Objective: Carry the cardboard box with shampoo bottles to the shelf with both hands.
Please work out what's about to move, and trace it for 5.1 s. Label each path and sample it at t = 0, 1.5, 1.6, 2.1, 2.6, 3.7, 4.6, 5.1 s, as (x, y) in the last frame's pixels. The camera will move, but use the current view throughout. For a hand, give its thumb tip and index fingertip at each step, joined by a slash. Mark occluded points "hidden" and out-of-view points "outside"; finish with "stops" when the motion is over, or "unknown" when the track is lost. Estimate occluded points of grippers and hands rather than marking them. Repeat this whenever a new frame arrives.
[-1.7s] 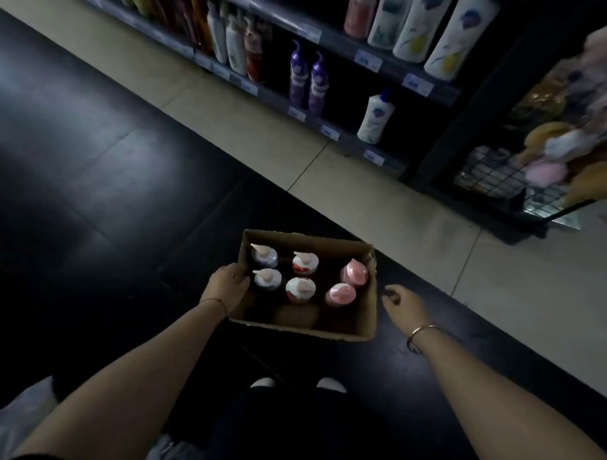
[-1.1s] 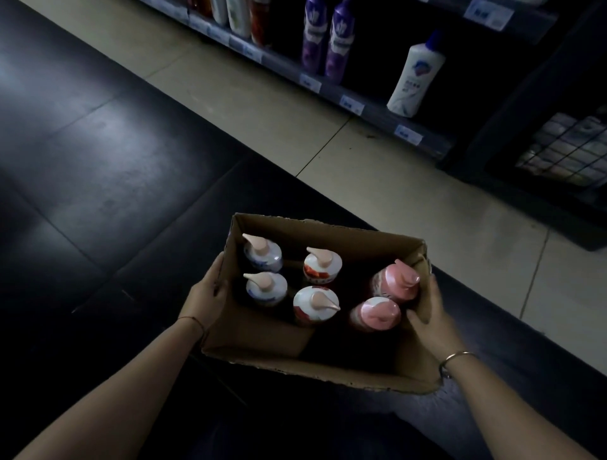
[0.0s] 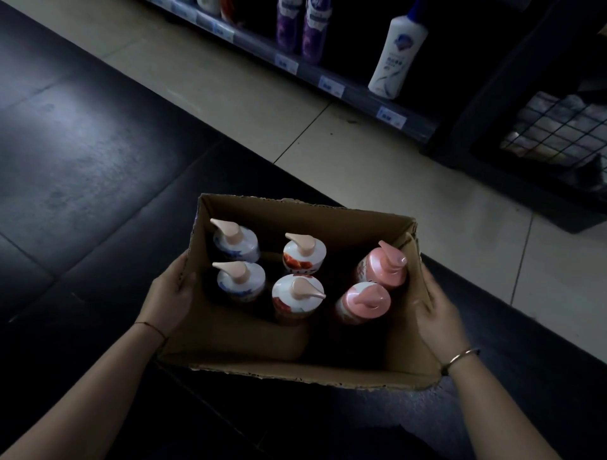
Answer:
open cardboard box: (303, 292) (195, 20) outside outside outside outside outside outside
left hand: (194, 276)/(197, 247) outside unknown
right hand: (418, 302)/(419, 262) (517, 88)/(499, 18) outside outside outside outside outside (186, 10)/outside

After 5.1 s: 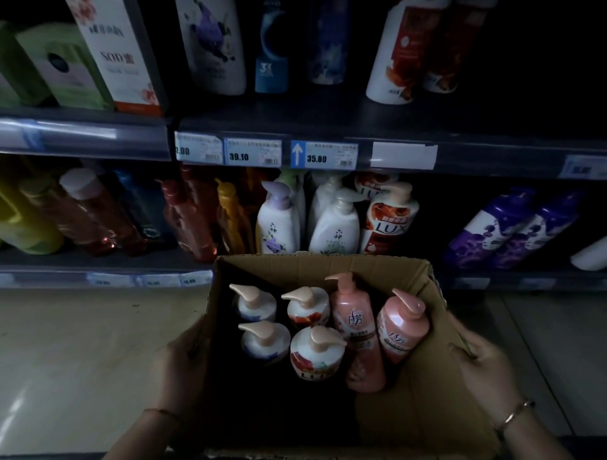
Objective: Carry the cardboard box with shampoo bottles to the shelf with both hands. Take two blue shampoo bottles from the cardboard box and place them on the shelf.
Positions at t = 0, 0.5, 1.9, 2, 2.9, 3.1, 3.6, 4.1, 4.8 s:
blue LUX pump bottle: (265, 344) (265, 344) (261, 350) (262, 349) (268, 351) (266, 351) (234, 315) (225, 130) (253, 13)
blue LUX pump bottle: (255, 306) (255, 306) (256, 306) (257, 305) (257, 303) (255, 299) (261, 223) (329, 65) outside
left hand: (208, 340)/(208, 308) (217, 345)/(219, 316) (274, 377)/(240, 319) (276, 375)/(248, 319) (277, 367)/(265, 329) (276, 373)/(264, 329) (248, 329)/(241, 270) (249, 55)/(242, 63) outside
right hand: (444, 350)/(438, 316) (448, 362)/(444, 324) (262, 317)/(274, 283) (255, 320)/(267, 282) (252, 325)/(254, 291) (245, 321)/(253, 287) (262, 258)/(261, 212) outside/(339, 16) outside

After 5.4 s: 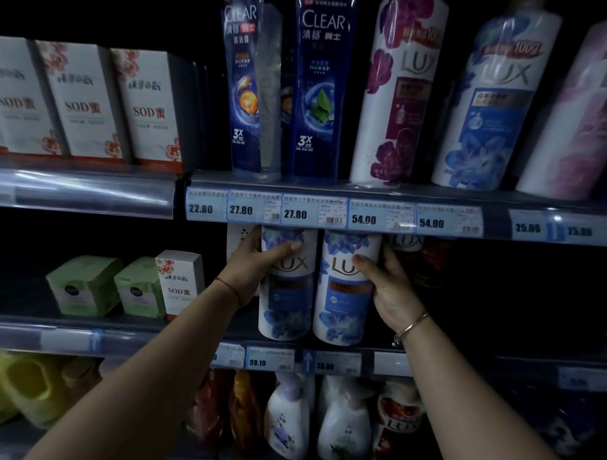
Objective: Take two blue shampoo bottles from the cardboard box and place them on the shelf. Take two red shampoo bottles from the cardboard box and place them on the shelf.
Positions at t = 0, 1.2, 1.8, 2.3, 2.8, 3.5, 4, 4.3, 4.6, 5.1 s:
left hand: (299, 247)/(292, 226) (290, 312)/(280, 260) (287, 320)/(280, 271) (290, 320)/(274, 267) outside/(289, 445) outside outside outside outside outside
right hand: (352, 262)/(355, 236) (330, 311)/(348, 270) (338, 323)/(350, 279) (334, 322)/(356, 280) outside/(351, 456) outside outside outside outside outside/(424, 457)

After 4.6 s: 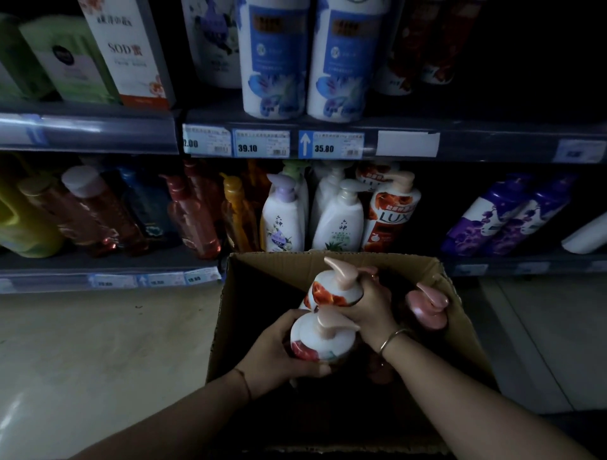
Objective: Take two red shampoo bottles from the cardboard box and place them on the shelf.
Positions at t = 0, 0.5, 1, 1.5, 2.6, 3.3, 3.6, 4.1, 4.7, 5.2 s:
red pomegranate LUX bottle: (321, 341) (326, 270) (430, 184) (471, 85) (470, 21) (442, 35) (437, 38) (433, 39) (432, 54) (432, 54)
orange-red floral LUX bottle: (332, 292) (425, 227) (549, 142) (577, 53) (537, 23) (508, 42) (507, 44) (500, 48) (499, 54) (499, 54)
left hand: (324, 372)/(316, 320) (343, 276)/(331, 212) (461, 129)/(428, 108) outside/(468, 16) outside (459, 86)/(425, 10) (458, 90)/(413, 19) (450, 91)/(409, 22) (443, 163)/(423, 114) (372, 308)/(358, 272)
right hand: (316, 310)/(340, 284) (406, 218)/(440, 182) (540, 95)/(572, 64) outside outside (483, 84)/(522, 19) (485, 89)/(523, 24) (482, 94)/(518, 35) (508, 154)/(519, 128) (443, 305)/(435, 283)

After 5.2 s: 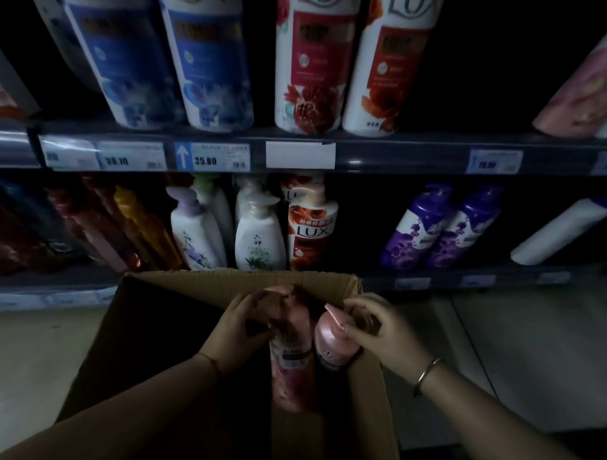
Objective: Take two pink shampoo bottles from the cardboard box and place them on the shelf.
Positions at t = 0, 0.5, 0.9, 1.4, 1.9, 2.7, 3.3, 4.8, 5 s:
pink floral pump bottle: (291, 351) (286, 347) (280, 348) (233, 341) (232, 343) (246, 346) (491, 169) (543, 17) (535, 19)
pink floral pump bottle: (336, 339) (327, 336) (323, 339) (285, 338) (283, 336) (310, 336) (582, 156) (603, 26) (587, 29)
left hand: (277, 332)/(268, 291) (298, 348)/(280, 305) (293, 356)/(281, 312) (254, 357)/(238, 315) (249, 362)/(233, 325) (273, 344)/(255, 294) (489, 123)/(436, 112) outside outside
right hand: (339, 331)/(340, 305) (332, 338)/(337, 318) (328, 341)/(332, 314) (298, 333)/(295, 311) (283, 358)/(290, 309) (314, 341)/(329, 278) (586, 104)/(554, 75) outside outside

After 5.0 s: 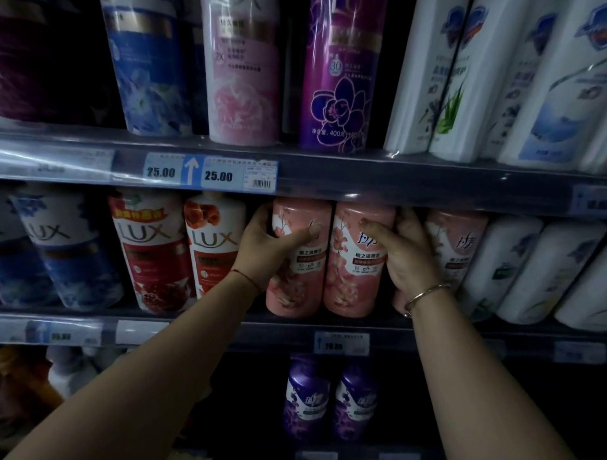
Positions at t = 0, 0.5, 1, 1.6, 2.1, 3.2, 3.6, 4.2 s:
pink floral pump bottle: (298, 257) (299, 256) (299, 253) (310, 255) stops
pink floral pump bottle: (358, 258) (359, 258) (361, 256) (371, 259) stops
pink floral pump bottle: (451, 252) (451, 252) (451, 252) (451, 252) (432, 259) (435, 258) (435, 257) (441, 249)
left hand: (315, 232)/(295, 208) (319, 261)/(288, 218) (304, 308)/(275, 251) (317, 309)/(285, 247) (300, 328)/(272, 272) (263, 401)/(266, 372) unknown
right hand: (359, 226)/(370, 198) (354, 249)/(369, 219) (336, 304)/(381, 255) (359, 313)/(394, 261) (422, 300)/(450, 276) (407, 300)/(445, 280) (408, 303)/(440, 278) (411, 307)/(435, 276)

